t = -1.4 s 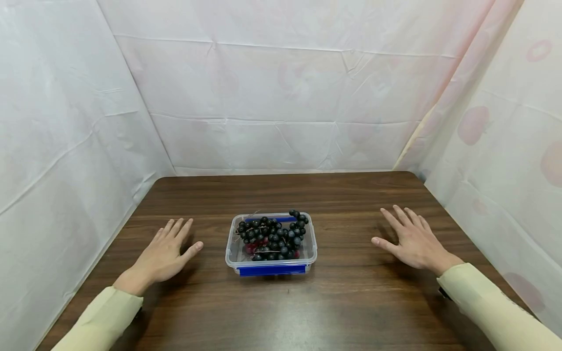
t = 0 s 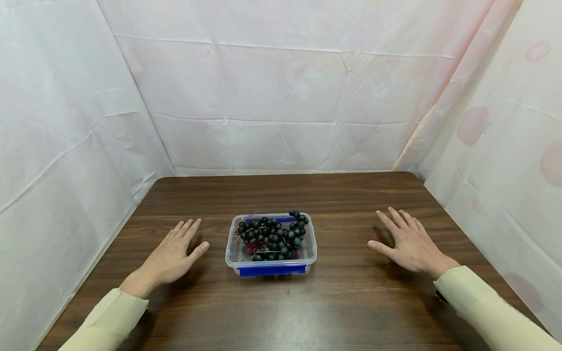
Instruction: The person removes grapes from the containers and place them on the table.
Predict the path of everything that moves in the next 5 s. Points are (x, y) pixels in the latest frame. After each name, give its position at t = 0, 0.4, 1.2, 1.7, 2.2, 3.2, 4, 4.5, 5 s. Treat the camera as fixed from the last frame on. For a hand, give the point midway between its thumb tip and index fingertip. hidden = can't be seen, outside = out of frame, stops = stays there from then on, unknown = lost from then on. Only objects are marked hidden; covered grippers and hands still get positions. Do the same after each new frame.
left hand: (199, 234) (202, 234) (208, 233) (212, 232) (215, 232) unknown

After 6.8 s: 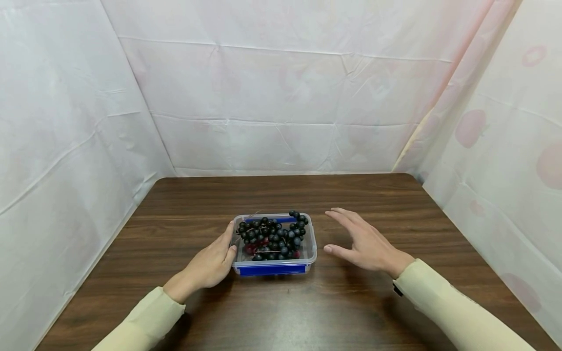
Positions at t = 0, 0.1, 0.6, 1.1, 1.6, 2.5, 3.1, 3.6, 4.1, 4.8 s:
right hand: (325, 232) (323, 231) (314, 232) (309, 234) (302, 235) (289, 239) (285, 242) (283, 246) (281, 249) (277, 255)

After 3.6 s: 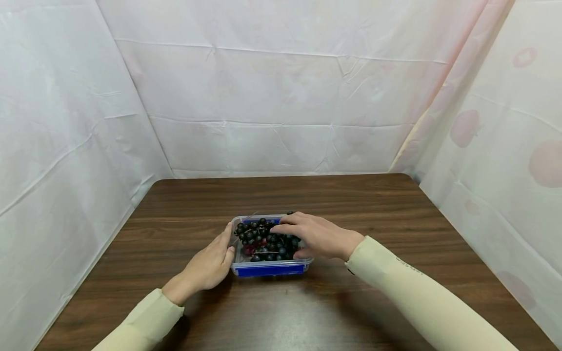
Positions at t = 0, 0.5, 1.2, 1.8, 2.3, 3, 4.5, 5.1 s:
bunch of black grapes: (283, 243) (283, 243) (283, 243) (282, 246) (281, 246) (277, 241) (279, 226) (284, 215)
right hand: (281, 247) (278, 250) (275, 255) (274, 256) (273, 253) (269, 246) (276, 228) (283, 217)

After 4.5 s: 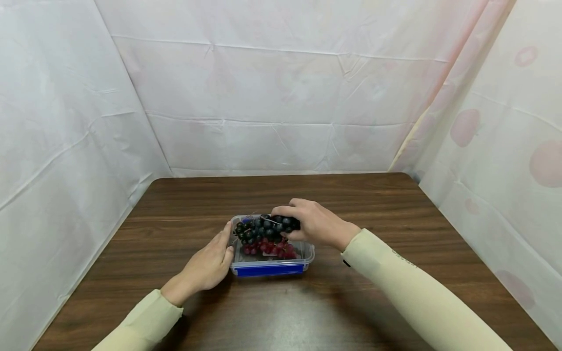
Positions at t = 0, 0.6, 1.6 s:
bunch of black grapes: (280, 225) (285, 215) (297, 206)
right hand: (276, 227) (283, 217) (293, 208)

